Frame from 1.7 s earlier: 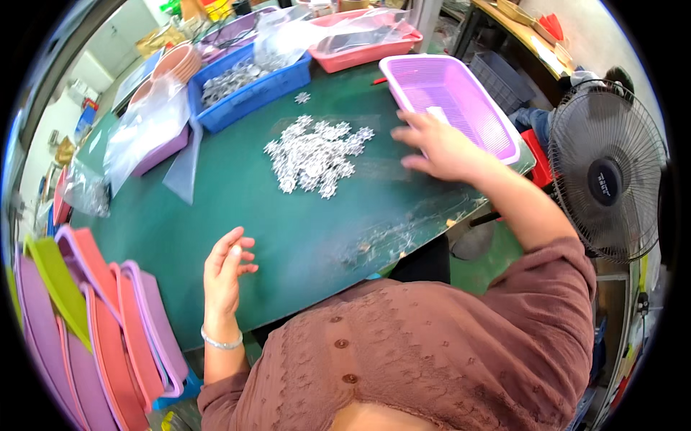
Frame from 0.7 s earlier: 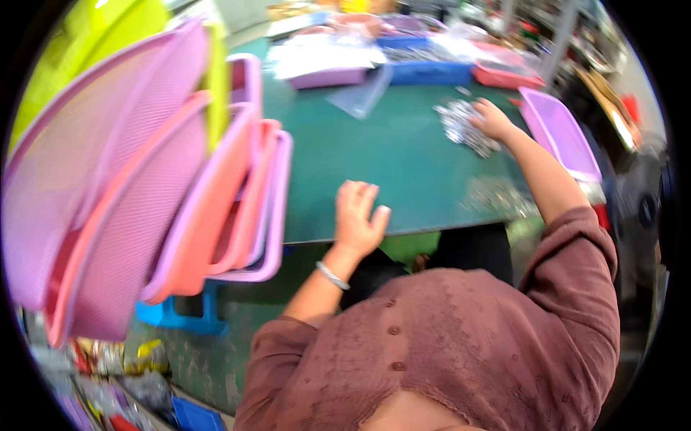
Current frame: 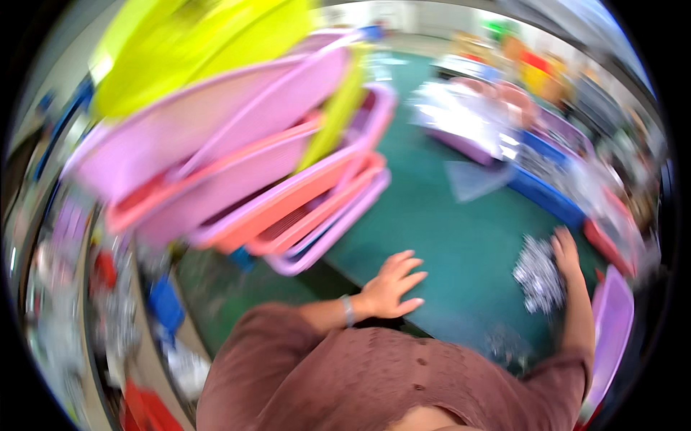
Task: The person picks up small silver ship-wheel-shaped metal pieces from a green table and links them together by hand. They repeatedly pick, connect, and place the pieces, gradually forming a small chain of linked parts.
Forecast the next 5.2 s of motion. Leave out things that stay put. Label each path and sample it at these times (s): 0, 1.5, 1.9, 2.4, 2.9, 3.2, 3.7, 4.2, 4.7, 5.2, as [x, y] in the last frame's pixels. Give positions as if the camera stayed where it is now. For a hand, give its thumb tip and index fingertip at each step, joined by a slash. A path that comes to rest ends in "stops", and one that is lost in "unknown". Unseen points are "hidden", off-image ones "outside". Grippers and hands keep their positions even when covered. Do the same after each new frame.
pile of silver ship-wheel pieces: [539, 275] [514, 274] [526, 267] [524, 272] stops
left hand: [418, 301]/[423, 274] [434, 294]/[438, 267] [469, 270]/[476, 244] [494, 244]/[497, 225] [489, 243]/[498, 234] [493, 252]/[504, 246] [500, 256]/[507, 249] [505, 258]/[505, 263] [505, 258]/[506, 262] [504, 257]/[509, 259]
right hand: [554, 242]/[556, 232] [501, 285]/[501, 256] [512, 273]/[511, 255] [498, 311]/[501, 285] [511, 309]/[505, 294] [516, 291]/[521, 282] [520, 268]/[522, 267] stops

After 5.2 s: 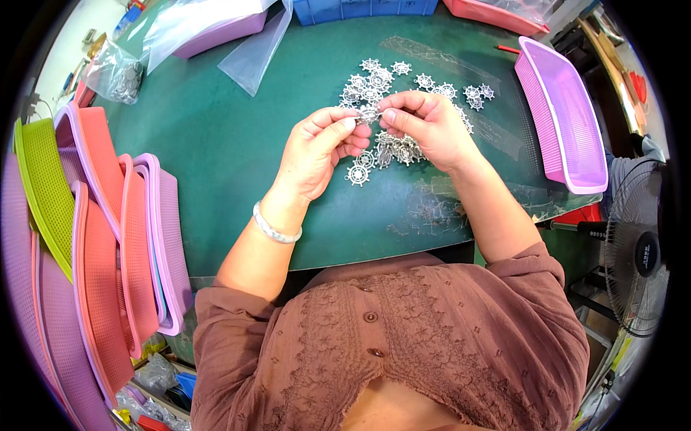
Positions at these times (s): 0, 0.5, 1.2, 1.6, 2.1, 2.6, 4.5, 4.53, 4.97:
silver ship-wheel piece: [368, 115] [365, 121] [366, 120] [367, 120] [364, 121] [365, 142] [354, 129] [346, 123] [312, 156]
left hand: [347, 118]/[357, 114] [350, 122]/[353, 102] [350, 121]/[351, 101] unknown
right hand: [386, 114]/[376, 108] [384, 120]/[376, 109] [384, 115]/[376, 114] [384, 114]/[376, 115] [382, 118]/[376, 119] [373, 129]/[372, 133] [371, 139]/[368, 141] [372, 137]/[369, 136] [374, 136]/[370, 125]

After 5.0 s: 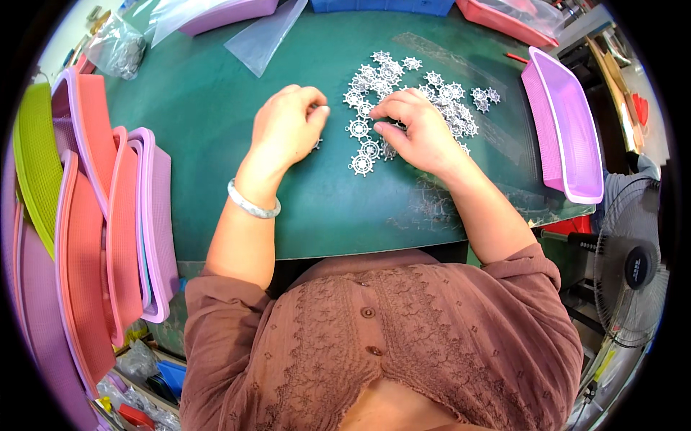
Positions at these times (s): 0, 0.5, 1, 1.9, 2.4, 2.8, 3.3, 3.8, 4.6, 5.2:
silver ship-wheel piece: [358, 128] [361, 127] [371, 106] [382, 108] [382, 110] [381, 109] [381, 109] [371, 110] [309, 108] [297, 114]
silver ship-wheel piece: [362, 164] [362, 164] [362, 164] [362, 164] [362, 164] [362, 164] [362, 164] [362, 164] [362, 165] [368, 130]
left hand: [324, 115]/[320, 110] [347, 125]/[342, 124] [352, 100]/[356, 104] [366, 116]/[371, 120] [365, 118]/[372, 124] [363, 116]/[372, 123] [364, 115]/[371, 120] [355, 107]/[362, 83] [315, 103]/[322, 91] [311, 99]/[313, 88]
right hand: [381, 127]/[377, 116] [384, 124]/[377, 114] [383, 115]/[377, 105] [395, 102]/[381, 96] [396, 101]/[380, 97] [396, 101]/[383, 99] [395, 103]/[384, 102] [388, 120]/[383, 101] [375, 172]/[363, 147] [374, 147]/[377, 121]

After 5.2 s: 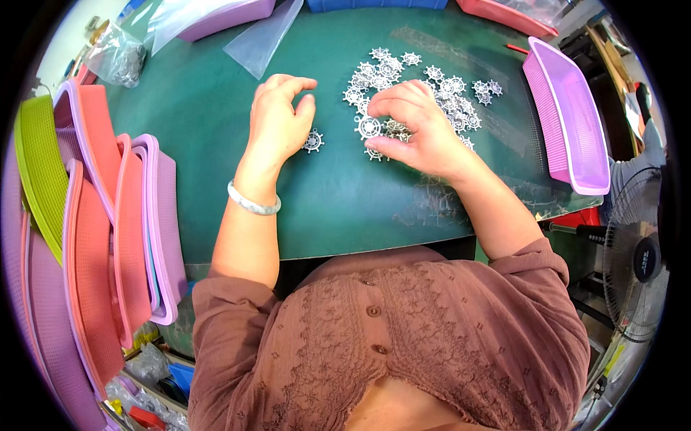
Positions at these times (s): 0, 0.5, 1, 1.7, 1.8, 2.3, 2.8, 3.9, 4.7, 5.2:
silver ship-wheel piece: [368, 127] [370, 111] [367, 109] [368, 109] [369, 108] [372, 103] [365, 97] [367, 97] [334, 88] [279, 141]
left hand: [310, 99]/[312, 88] [359, 111]/[366, 118] [355, 106]/[362, 113] [354, 106]/[362, 112] [353, 104]/[362, 106] [359, 109]/[370, 100] [350, 103]/[361, 93] [351, 103]/[361, 94] [325, 89]/[329, 87] [271, 141]/[264, 144]
right hand: [375, 144]/[376, 118] [378, 129]/[382, 102] [385, 112]/[383, 105] [384, 113]/[380, 111] [385, 112]/[383, 109] [381, 121]/[384, 114] [405, 93]/[398, 83] [391, 105]/[390, 97] [389, 113]/[382, 103] [384, 158]/[379, 136]

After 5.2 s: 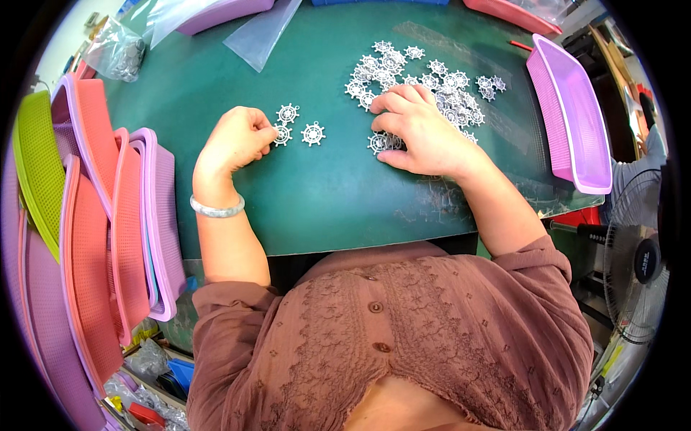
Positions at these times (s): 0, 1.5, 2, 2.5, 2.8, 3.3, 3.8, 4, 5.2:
silver ship-wheel piece: [379, 143] [363, 119] [368, 119] [367, 113] [367, 109] [367, 112] [359, 115] [332, 118] hidden
silver ship-wheel piece: hidden [389, 138] [389, 138] [389, 138] [389, 138] [389, 138] [389, 138] [389, 138] [370, 113]
left hand: [272, 133]/[265, 136] [352, 117]/[356, 122] [354, 112]/[358, 119] [350, 108]/[356, 112] [355, 116]/[353, 100] [357, 117]/[357, 102] [350, 118]/[354, 101] [325, 117]/[333, 109] [353, 114]/[360, 116]
right hand: [387, 152]/[382, 129] [387, 120]/[382, 113] [385, 115]/[382, 113] [386, 117]/[388, 114] [387, 114]/[392, 110] [388, 114]/[393, 110] [392, 118]/[390, 111] [404, 125]/[397, 117] [389, 113]/[384, 111]

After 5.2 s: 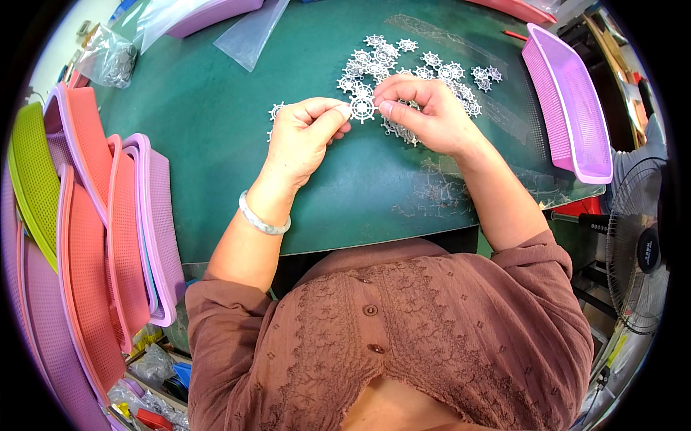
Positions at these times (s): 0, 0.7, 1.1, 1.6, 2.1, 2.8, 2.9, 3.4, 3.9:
silver ship-wheel piece: [363, 108] [364, 106] [367, 108] [365, 106] [367, 109] [367, 113] [367, 113] [363, 117] [323, 132]
left hand: [345, 110]/[353, 112] [348, 109]/[354, 110] [347, 109]/[357, 101] [349, 111]/[351, 89] [355, 120]/[358, 91] [353, 114]/[364, 117] [353, 114]/[364, 116] [354, 115]/[361, 121] [322, 130]/[309, 128]
right hand: [383, 107]/[377, 106] [382, 106]/[382, 106] [384, 105]/[386, 102] [386, 104]/[386, 100] [386, 103]/[387, 97] [383, 103]/[383, 105] [382, 104]/[383, 105] [382, 109]/[382, 108] [401, 116]/[396, 106]

